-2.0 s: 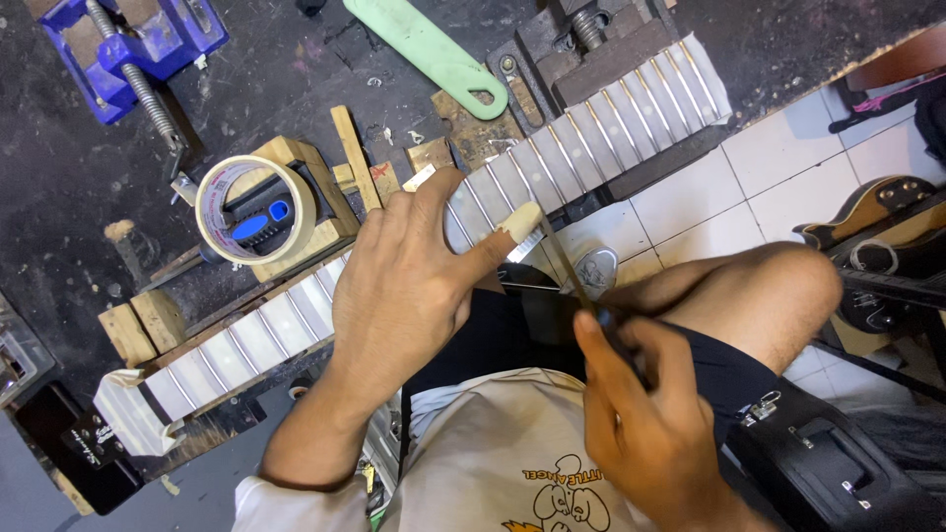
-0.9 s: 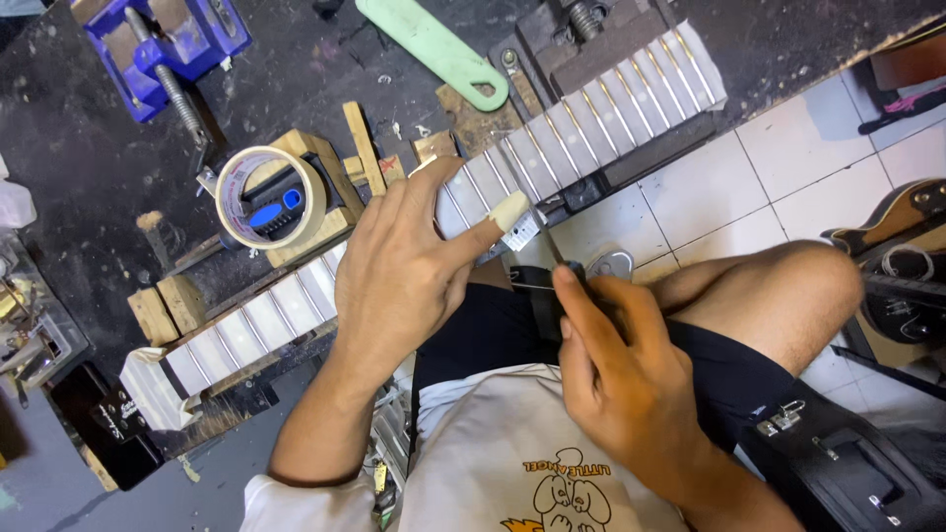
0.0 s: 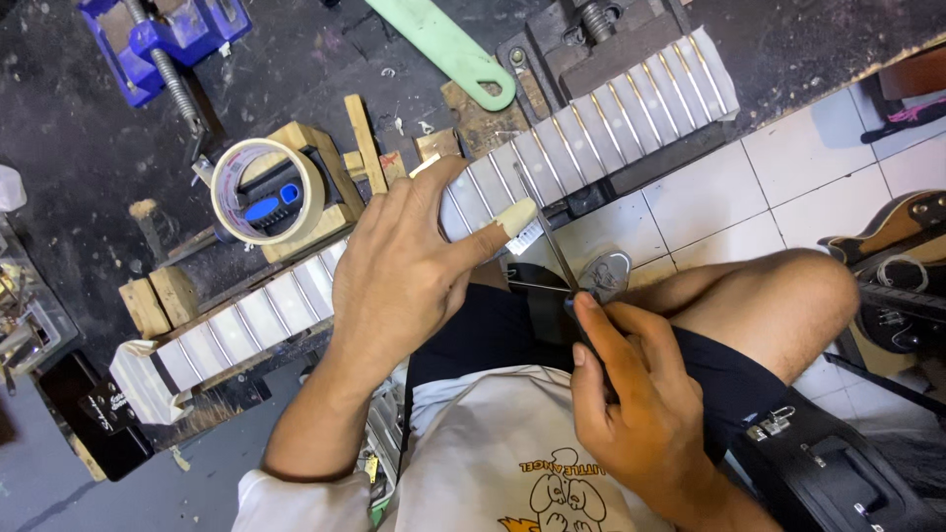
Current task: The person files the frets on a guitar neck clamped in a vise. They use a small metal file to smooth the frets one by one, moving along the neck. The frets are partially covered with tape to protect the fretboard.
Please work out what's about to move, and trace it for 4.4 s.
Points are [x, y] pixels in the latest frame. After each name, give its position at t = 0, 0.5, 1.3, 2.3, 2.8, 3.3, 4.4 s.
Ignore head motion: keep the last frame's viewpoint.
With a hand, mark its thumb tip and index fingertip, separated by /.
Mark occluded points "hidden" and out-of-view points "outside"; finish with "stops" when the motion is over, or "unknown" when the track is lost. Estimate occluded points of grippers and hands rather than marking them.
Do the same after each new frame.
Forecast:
small metal file with black and blue handle: [569, 279] [560, 259] [586, 297] [566, 262] [560, 253] [559, 259] [539, 209]
right hand: [588, 346]/[585, 303] [577, 312]/[571, 264] [609, 376]/[593, 322] [587, 339]/[572, 281] [580, 321]/[572, 255] [582, 334]/[571, 272] [560, 286]/[539, 216]

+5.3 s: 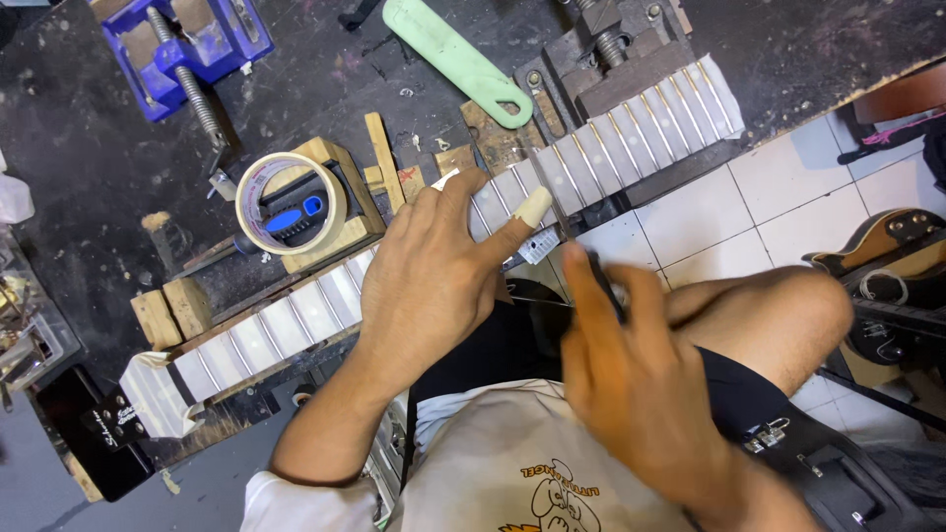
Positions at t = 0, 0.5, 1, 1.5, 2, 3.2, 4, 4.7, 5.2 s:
small metal file with black and blue handle: [565, 236] [623, 258] [573, 232] [563, 222] [564, 209] [568, 222] [565, 223] [604, 293] [618, 252]
left hand: [484, 261]/[522, 216] [492, 245]/[539, 212] [481, 252]/[538, 209] [487, 251]/[537, 197] [486, 250]/[541, 207] [481, 248]/[541, 214] [475, 252]/[543, 210] [486, 252]/[536, 228] [503, 243]/[540, 226]
right hand: [586, 324]/[572, 248] [665, 335]/[663, 269] [606, 306]/[590, 240] [596, 293]/[578, 222] [605, 270]/[584, 202] [599, 286]/[587, 213] [591, 288]/[579, 218] [651, 355]/[632, 292] [654, 319]/[641, 251]

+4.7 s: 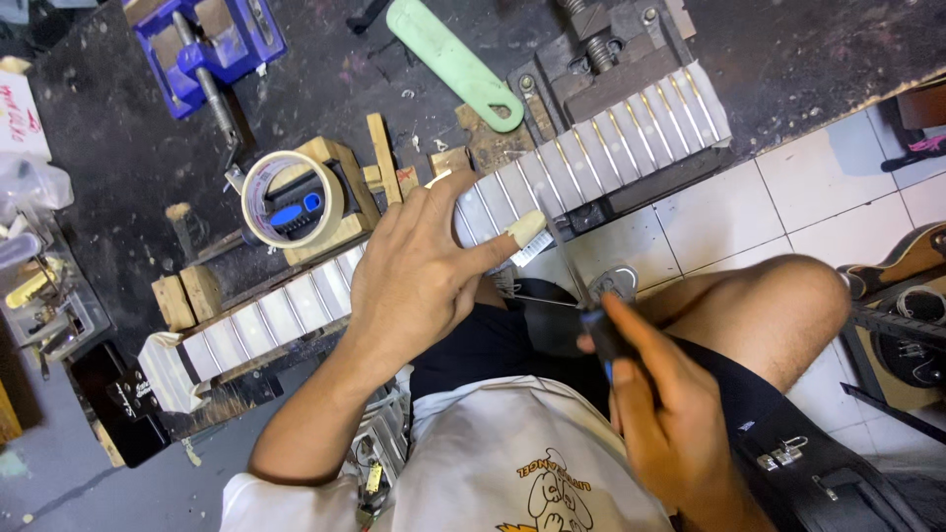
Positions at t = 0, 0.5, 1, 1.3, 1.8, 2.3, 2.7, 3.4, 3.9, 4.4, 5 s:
small metal file with black and blue handle: [585, 299] [596, 259] [576, 295] [570, 289] [584, 321] [569, 278] [570, 293] [577, 309] [559, 264] [574, 298] [582, 271]
left hand: [473, 253]/[520, 231] [487, 245]/[521, 230] [478, 249]/[517, 231] [471, 256]/[513, 233] [467, 252]/[515, 233] [472, 253]/[513, 228] [473, 254]/[512, 233] [488, 239]/[531, 226] [477, 250]/[512, 233] [474, 238]/[535, 223] [486, 250]/[516, 231]
right hand: [627, 362]/[614, 298] [629, 326]/[618, 258] [593, 357]/[588, 306] [587, 354]/[581, 305] [606, 384]/[590, 346] [581, 351]/[568, 295] [594, 362]/[572, 311] [597, 372]/[598, 328] [577, 325]/[576, 270] [592, 363]/[593, 311] [607, 338]/[610, 272]

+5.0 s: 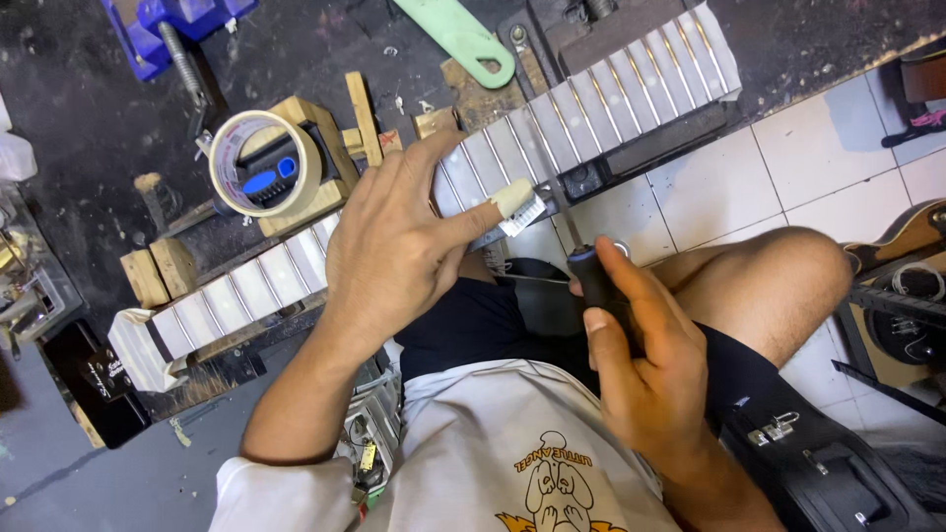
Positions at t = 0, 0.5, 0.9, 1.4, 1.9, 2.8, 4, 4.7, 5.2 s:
small metal file with black and blue handle: [576, 241] [552, 227] [569, 266] [568, 229] [543, 204] [550, 237] [511, 200] [552, 273] [550, 265]
left hand: [474, 220]/[506, 198] [452, 208]/[527, 184] [470, 218]/[514, 193] [452, 240]/[501, 196] [447, 224]/[515, 177] [470, 221]/[472, 205] [451, 231]/[476, 192] [449, 233]/[473, 183] [457, 238]/[474, 190]
right hand: [601, 312]/[606, 242] [573, 301]/[577, 233] [598, 338]/[598, 272] [603, 296]/[604, 216] [571, 267]/[561, 192] [584, 317]/[571, 238] [537, 268]/[520, 190] [593, 351]/[584, 272] [589, 338]/[574, 266]

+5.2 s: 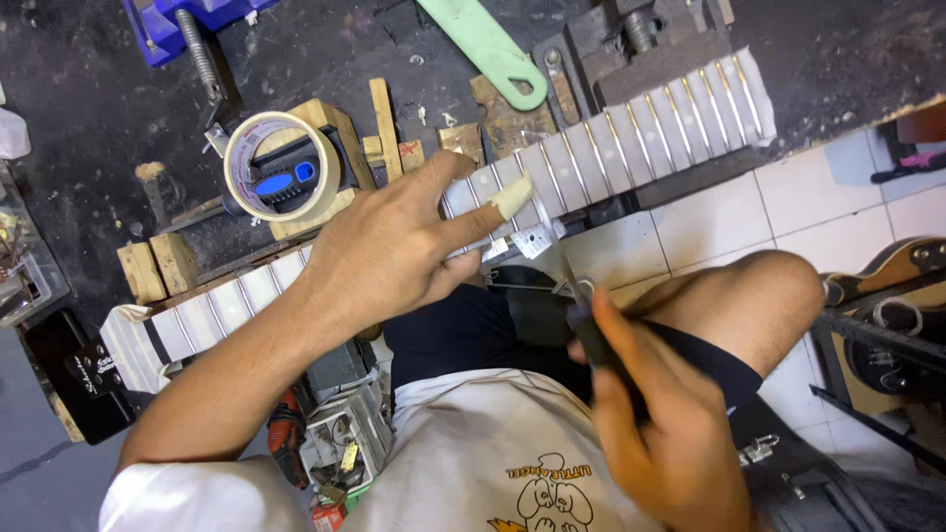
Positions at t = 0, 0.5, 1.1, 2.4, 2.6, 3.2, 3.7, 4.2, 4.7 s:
small metal file with black and blue handle: [575, 293] [550, 244] [584, 317] [578, 303] [550, 238] [579, 320] [570, 296] [568, 266] [555, 245]
left hand: [475, 254]/[497, 207] [478, 246]/[496, 216] [477, 243]/[506, 228] [481, 252]/[498, 231] [482, 251]/[507, 225] [483, 246]/[516, 230] [484, 245]/[513, 230] [480, 243]/[506, 224] [477, 240]/[503, 223]
right hand: [609, 370]/[600, 296] [575, 316]/[565, 231] [613, 395]/[613, 323] [610, 387]/[606, 306] [565, 306]/[568, 228] [606, 398]/[604, 320] [590, 367]/[589, 299] [590, 344]/[589, 259] [583, 326]/[579, 242]

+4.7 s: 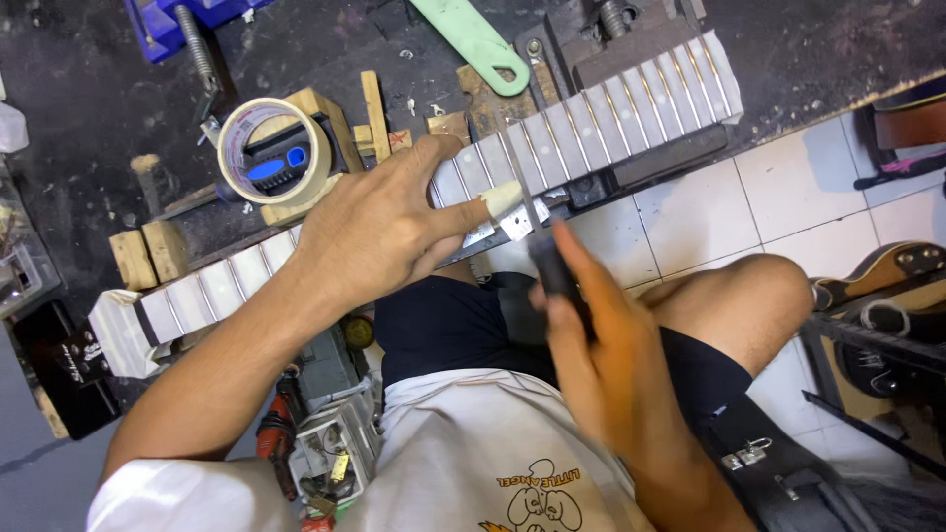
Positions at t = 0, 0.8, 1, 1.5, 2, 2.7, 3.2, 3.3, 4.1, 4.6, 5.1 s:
small metal file with black and blue handle: [535, 225] [551, 267] [533, 228] [544, 230] [523, 208] [554, 284] [552, 278] [543, 257] [552, 281] [555, 273] [547, 248]
left hand: [461, 223]/[486, 207] [465, 225]/[481, 210] [469, 231]/[486, 195] [465, 226]/[481, 207] [463, 227]/[489, 204] [459, 225]/[485, 197] [458, 226]/[478, 197] [456, 228]/[481, 197] [462, 231]/[509, 203] [465, 224]/[499, 205] [463, 232]/[506, 209]
right hand: [563, 302]/[558, 223] [577, 345]/[577, 265] [550, 298]/[559, 218] [564, 308]/[573, 214] [536, 279]/[534, 205] [576, 354]/[576, 288] [577, 349]/[573, 281] [562, 323]/[556, 254] [567, 350]/[565, 291] [573, 339]/[571, 277] [569, 313]/[563, 249]

